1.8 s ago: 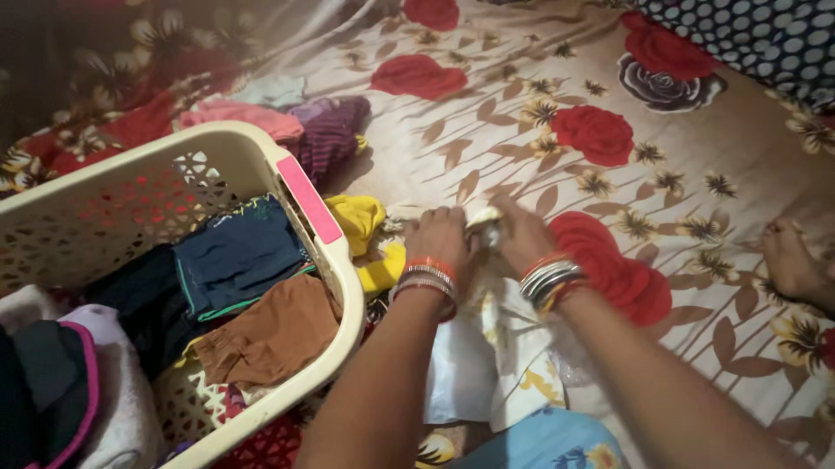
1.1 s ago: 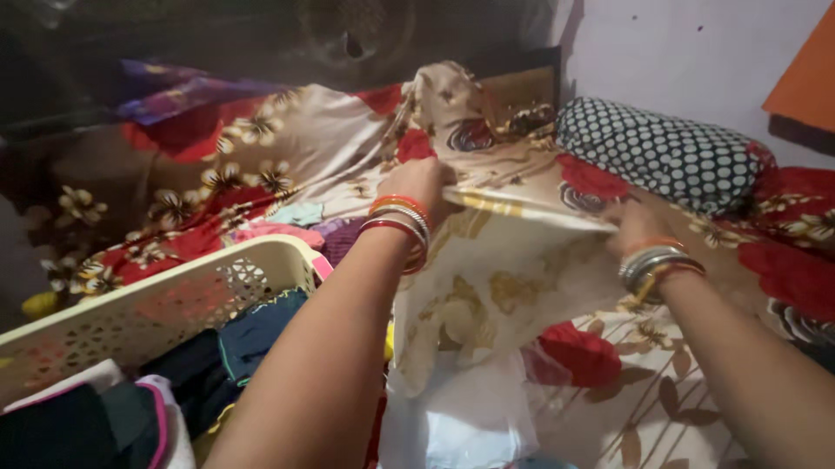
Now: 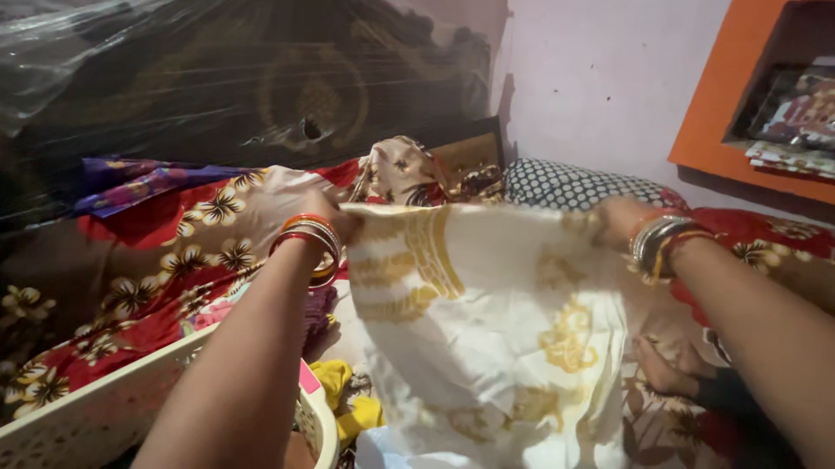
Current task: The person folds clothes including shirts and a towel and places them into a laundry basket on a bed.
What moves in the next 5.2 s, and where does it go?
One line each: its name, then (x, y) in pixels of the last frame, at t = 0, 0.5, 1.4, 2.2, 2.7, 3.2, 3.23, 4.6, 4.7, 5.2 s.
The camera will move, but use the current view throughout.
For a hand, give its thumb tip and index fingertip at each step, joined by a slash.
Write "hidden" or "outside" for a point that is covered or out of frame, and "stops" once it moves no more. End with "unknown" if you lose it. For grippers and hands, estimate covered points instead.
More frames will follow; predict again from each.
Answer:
white cloth with gold print: (489, 326) (462, 220) (512, 409) (513, 428) (507, 424) (501, 425) (502, 427) (503, 380) (498, 383) (497, 370)
left hand: (361, 216)/(348, 207) (345, 182)/(336, 151) (393, 458)/(394, 448) (447, 451)/(428, 454) (425, 359)/(421, 335) outside outside (422, 348)/(410, 309) (438, 370)/(435, 340) (421, 393)/(423, 394)
right hand: (596, 239)/(597, 219) (622, 180)/(614, 155) (623, 336)/(613, 324) (585, 425)/(584, 426) (538, 374)/(539, 357) outside outside (562, 365)/(570, 321) (545, 405)/(540, 356) (586, 421)/(572, 414)

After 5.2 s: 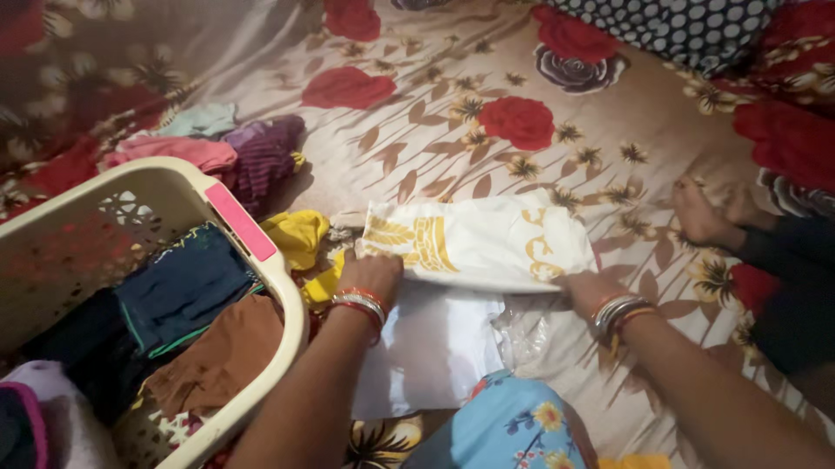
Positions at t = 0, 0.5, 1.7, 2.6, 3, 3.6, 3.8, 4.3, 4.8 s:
white cloth with gold print: (476, 242) (501, 345) (484, 320) (504, 313) (478, 320) (430, 331) (422, 334) (409, 346) (416, 311)
left hand: (388, 274)/(390, 273) (381, 365)/(391, 358) (409, 325)/(394, 293) (471, 293)/(460, 276) (435, 322)/(416, 338) (373, 332)/(366, 327) (379, 327)/(370, 316) (373, 335)/(356, 314) (418, 325)/(404, 309)
right hand: (568, 289)/(553, 281) (623, 338)/(618, 327) (499, 362)/(500, 293) (444, 333)/(453, 307) (503, 313)/(487, 315) (480, 334)/(505, 298) (467, 334)/(490, 297) (439, 349)/(435, 319) (440, 317)/(427, 320)

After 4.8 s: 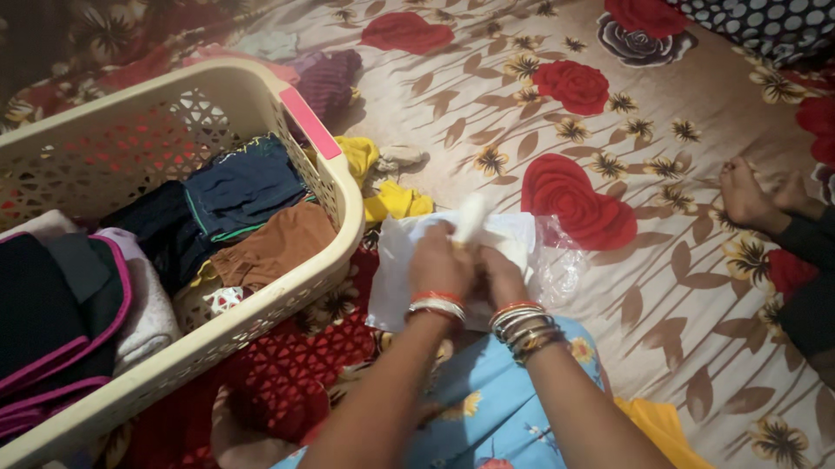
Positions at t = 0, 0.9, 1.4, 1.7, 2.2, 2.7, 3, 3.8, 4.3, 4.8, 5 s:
white cloth with gold print: (470, 228) (498, 246) (391, 177) (196, 177) (201, 248) (215, 263) (240, 291) (210, 298) stops
left hand: (465, 247)/(453, 232) (491, 255)/(483, 252) (378, 178)/(381, 165) (188, 187)/(167, 174) (215, 277)/(214, 255) (244, 282)/(247, 285) (249, 296)/(242, 270) (245, 187)/(248, 175) (415, 183)/(420, 176) (417, 224)/(420, 205) (432, 199)/(429, 193)
right hand: (482, 248)/(467, 253) (514, 249)/(537, 241) (413, 191)/(406, 188) (246, 190)/(269, 149) (222, 250)/(206, 201) (249, 282)/(256, 270) (252, 293)/(224, 256) (276, 194)/(259, 153) (431, 183)/(423, 167) (452, 207)/(450, 192) (457, 218)/(456, 209)

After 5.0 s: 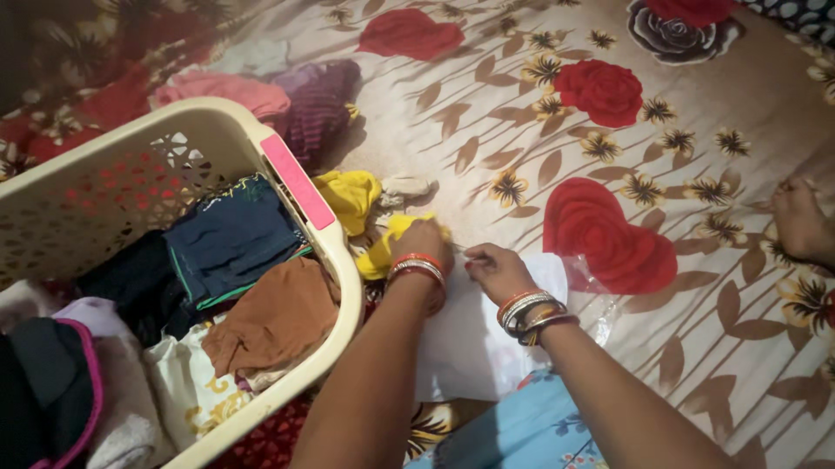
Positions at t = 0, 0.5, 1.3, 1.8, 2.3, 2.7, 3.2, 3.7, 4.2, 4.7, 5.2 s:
small yellow shorts: (391, 245) (522, 234) (489, 308) (500, 303) (521, 302) (503, 243) (458, 277) (349, 320) (177, 306) (235, 294) (291, 321)
left hand: (437, 246)/(434, 236) (448, 213)/(463, 192) (429, 301)/(419, 280) (431, 303)/(414, 277) (460, 263)/(452, 281) (483, 221)/(482, 229) (436, 224)/(440, 216) (339, 303)/(343, 257) (168, 261)/(164, 248) (229, 298)/(210, 271) (287, 357)/(295, 321)
right hand: (466, 267)/(465, 255) (561, 232)/(557, 220) (553, 292)/(554, 295) (561, 300)/(570, 289) (589, 270)/(572, 265) (473, 296)/(478, 279) (522, 248)/(518, 216) (402, 296)/(387, 242) (256, 253)/(266, 239) (290, 246)/(297, 220) (340, 308)/(334, 295)

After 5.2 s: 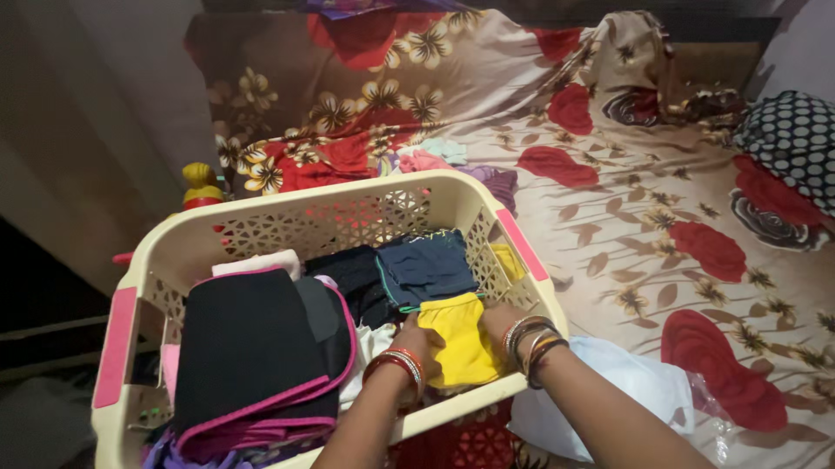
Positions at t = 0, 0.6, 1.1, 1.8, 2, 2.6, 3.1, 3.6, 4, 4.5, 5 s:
small yellow shorts: (459, 340) (454, 341) (448, 345) (473, 331) stops
small yellow shirt: (509, 261) (509, 261) (509, 261) (509, 261) (509, 257) (508, 245) (649, 248) (613, 345) (608, 349) (656, 376) (659, 388)
small crumpled beige cloth: (550, 273) (550, 273) (550, 273) (550, 273) (561, 279) (597, 298) (631, 315) (612, 296) (600, 283) stops
left hand: (432, 371)/(439, 345) (446, 384)/(444, 328) (442, 389)/(441, 327) (501, 277)/(501, 257) (586, 268)/(592, 257) (559, 281)/(525, 251) (643, 291)/(662, 277) (600, 390)/(578, 364) (597, 406)/(586, 395) (620, 431)/(616, 416) (616, 464)/(621, 440)
right hand: (496, 343)/(489, 332) (485, 372)/(465, 300) (467, 342)/(464, 311) (507, 274)/(496, 256) (582, 255)/(572, 243) (571, 275)/(568, 263) (638, 298)/(654, 275) (643, 383)/(654, 365) (608, 374)/(618, 353) (723, 428)/(744, 438) (738, 440)/(751, 441)

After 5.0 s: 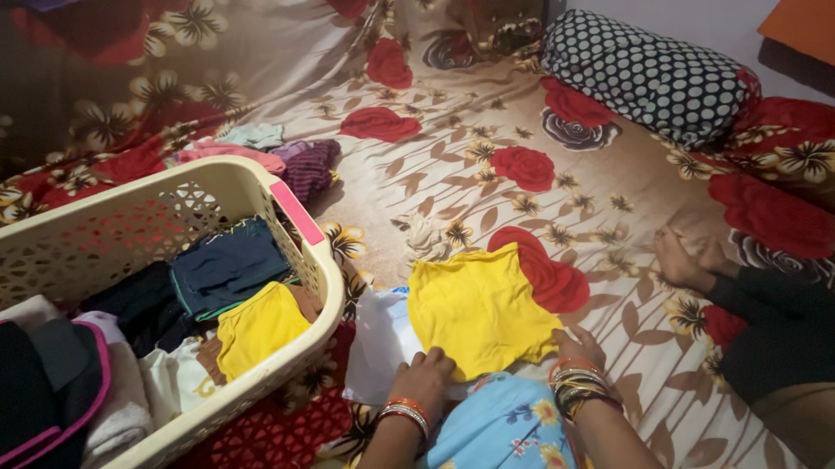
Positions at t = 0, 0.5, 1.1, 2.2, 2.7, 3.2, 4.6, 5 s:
small yellow shirt: (478, 313) (482, 313) (496, 219) (496, 233) (471, 320) (471, 308) (455, 293) (463, 294)
left hand: (444, 395)/(449, 372) (454, 383)/(447, 366) (437, 171)/(430, 161) (420, 229)/(417, 230) (416, 354)/(414, 349) (411, 302)/(399, 288) (445, 314)/(417, 275) (441, 321)/(421, 318)
right hand: (556, 332)/(569, 328) (554, 349)/(548, 352) (584, 203)/(598, 202) (583, 223)/(580, 223) (549, 311)/(545, 320) (523, 292)/(532, 278) (457, 310)/(479, 255) (452, 278)/(458, 258)

